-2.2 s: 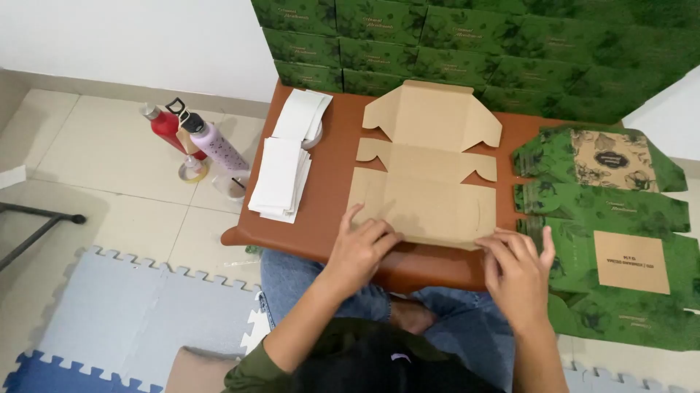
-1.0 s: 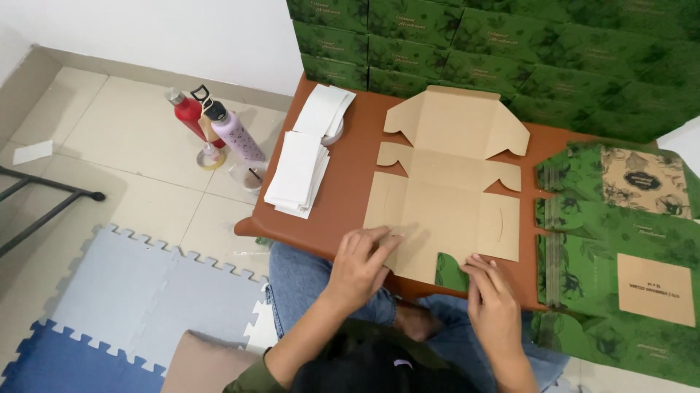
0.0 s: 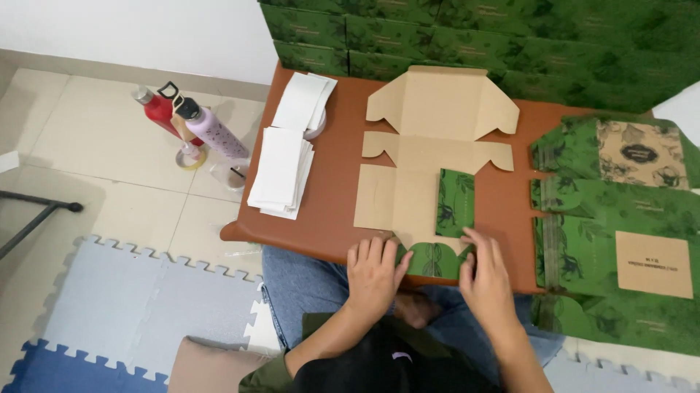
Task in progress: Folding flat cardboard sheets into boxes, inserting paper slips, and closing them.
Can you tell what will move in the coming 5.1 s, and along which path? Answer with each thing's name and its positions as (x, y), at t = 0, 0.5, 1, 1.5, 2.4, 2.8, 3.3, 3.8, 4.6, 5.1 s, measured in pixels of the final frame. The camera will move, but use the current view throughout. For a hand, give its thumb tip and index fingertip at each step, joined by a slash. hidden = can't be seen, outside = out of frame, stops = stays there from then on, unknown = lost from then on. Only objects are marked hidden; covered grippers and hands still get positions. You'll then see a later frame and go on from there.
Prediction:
green floral cardboard box: (436, 172) (439, 173) (441, 174) (444, 173) (439, 197) (439, 199) (437, 201) (436, 197) (437, 195) (447, 193)
left hand: (410, 249)/(394, 247) (413, 252)/(370, 214) (413, 255)/(379, 235) (416, 244)/(418, 217) (419, 217)/(420, 190) (421, 220)/(415, 191) (423, 222)/(409, 186) (414, 183)/(409, 160) (423, 153)/(427, 132) (400, 140)/(394, 114)
right hand: (471, 257)/(464, 232) (469, 212)/(463, 180) (470, 210)/(466, 181) (469, 210)/(465, 181) (464, 242)/(461, 208) (464, 243)/(460, 212) (474, 211)/(464, 192) (468, 188)/(471, 165) (470, 149)/(464, 123) (519, 136)/(506, 113)

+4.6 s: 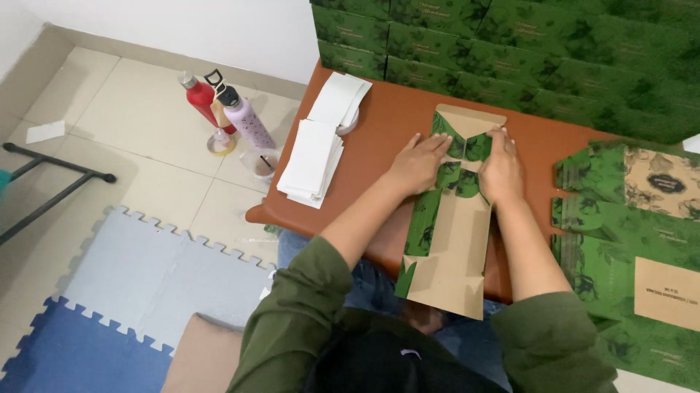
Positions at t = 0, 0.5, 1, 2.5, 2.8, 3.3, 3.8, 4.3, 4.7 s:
green floral cardboard box: (455, 202) (465, 201) (458, 194) (452, 193) (467, 192) (454, 192) (447, 182) (453, 191) (454, 189)
left hand: (446, 160)/(451, 140) (424, 144)/(421, 120) (374, 172)/(380, 138) (461, 251)/(470, 261) (431, 235)/(431, 239) (400, 271)/(408, 278) (422, 265)/(425, 262) (400, 256)/(398, 255) (416, 246)/(416, 246)
right hand: (492, 160)/(489, 134) (544, 149)/(532, 127) (524, 300)/(531, 272) (538, 259)/(522, 239) (559, 279)/(554, 272) (446, 304)/(438, 270) (464, 259)/(450, 238) (440, 236)/(445, 236) (438, 235)/(438, 237)

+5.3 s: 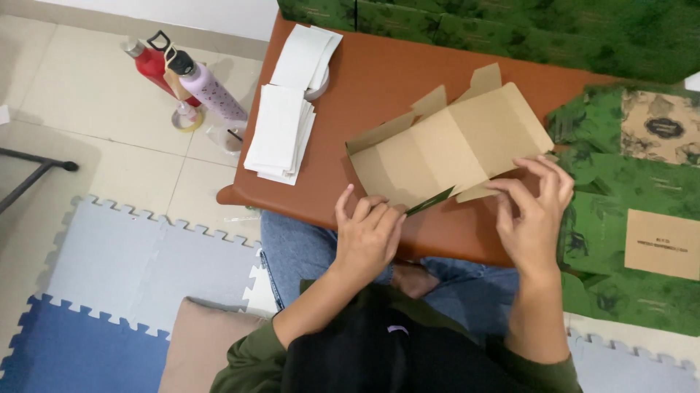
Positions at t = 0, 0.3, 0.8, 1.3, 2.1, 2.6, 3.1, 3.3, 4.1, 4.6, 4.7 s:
green floral cardboard box: (446, 148) (450, 142) (451, 144) (444, 146) (444, 153) (451, 145) (465, 134) stops
left hand: (398, 213)/(401, 211) (405, 214)/(403, 211) (411, 226)/(407, 208) (416, 249)/(423, 218) (431, 209)/(427, 216) (419, 234)/(416, 217) (340, 198)/(337, 176) (271, 189)/(266, 174) (261, 181)/(245, 159) stops
right hand: (504, 186)/(488, 187) (463, 194)/(459, 195) (446, 204)/(433, 207) (468, 223)/(461, 200) (449, 229)/(444, 219) (460, 234)/(460, 211) (461, 217)/(445, 210) (403, 221)/(402, 210) (279, 163)/(275, 158) (277, 148)/(273, 148) (268, 143)/(262, 141)

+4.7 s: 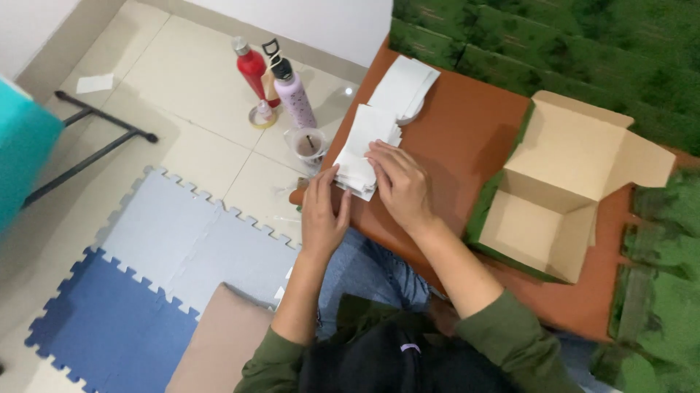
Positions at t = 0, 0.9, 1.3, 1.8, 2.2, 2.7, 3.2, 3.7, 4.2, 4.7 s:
green floral cardboard box: (552, 192) (552, 192) (552, 192) (552, 192) (552, 192) (550, 221) (542, 225) (542, 226) (543, 226) (546, 230)
white paper slip: (364, 145) (535, 221) (528, 218) (529, 216) (542, 229) (542, 229) (542, 229) (542, 229) hidden hidden
left hand: (348, 189)/(337, 166) (503, 200)/(510, 207) (497, 199)/(505, 203) (494, 204)/(494, 210) (541, 192)/(542, 190) (508, 184)/(513, 165) (481, 217)/(502, 173) (482, 199)/(507, 162) (484, 226)/(506, 173) (479, 241)/(509, 221)
right hand: (370, 159)/(364, 156) (562, 230)/(562, 234) (555, 222)/(549, 232) (554, 223)/(551, 226) (643, 173)/outside (640, 238)/(657, 220) (606, 271)/(618, 223) (606, 283)/(606, 225) (592, 281)/(606, 226) (607, 286)/(602, 266)

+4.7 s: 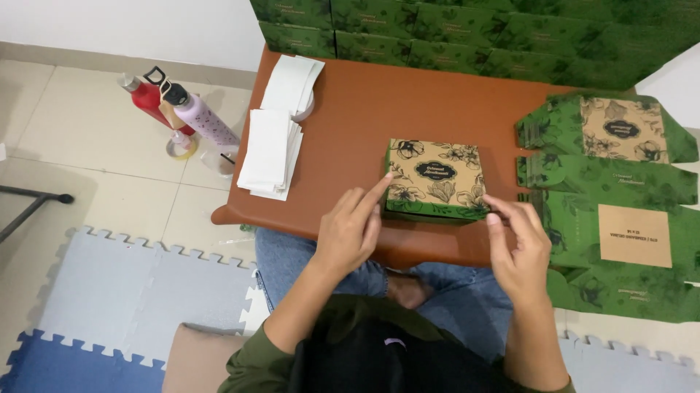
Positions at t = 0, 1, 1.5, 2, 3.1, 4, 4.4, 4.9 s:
green floral cardboard box: (435, 179) (433, 181) (431, 181) outside outside hidden hidden hidden
left hand: (374, 206)/(392, 179) (388, 213)/(391, 212) (384, 217)/(391, 206) (342, 27)/outside outside (421, 206)/(419, 174) (422, 206)/(419, 177) (446, 255)/(478, 239)
right hand: (492, 214)/(483, 197) (475, 221)/(473, 222) (463, 230)/(469, 218) (488, 56)/(503, 31) outside (437, 217)/(442, 189) (446, 217)/(449, 206) (535, 313)/(565, 285)

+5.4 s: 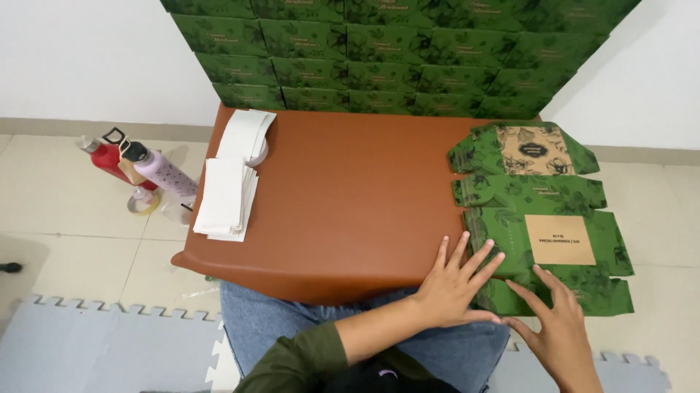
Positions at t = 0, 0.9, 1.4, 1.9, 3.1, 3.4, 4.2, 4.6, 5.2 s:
flat green cardboard box blank: (547, 216) (544, 220) (558, 223) hidden (375, 207) (366, 203) (370, 185) (365, 185) (361, 209)
left hand: (498, 324)/(503, 256) (499, 326)/(501, 254) (497, 307)/(492, 242) (484, 343)/(468, 246) (333, 288)/(336, 285) (326, 274)/(325, 274) (328, 243)/(337, 211) (357, 279)/(347, 221) (309, 225)/(298, 206)
right hand: (505, 320)/(508, 279) (522, 309)/(512, 284) (591, 300)/(592, 262) unknown

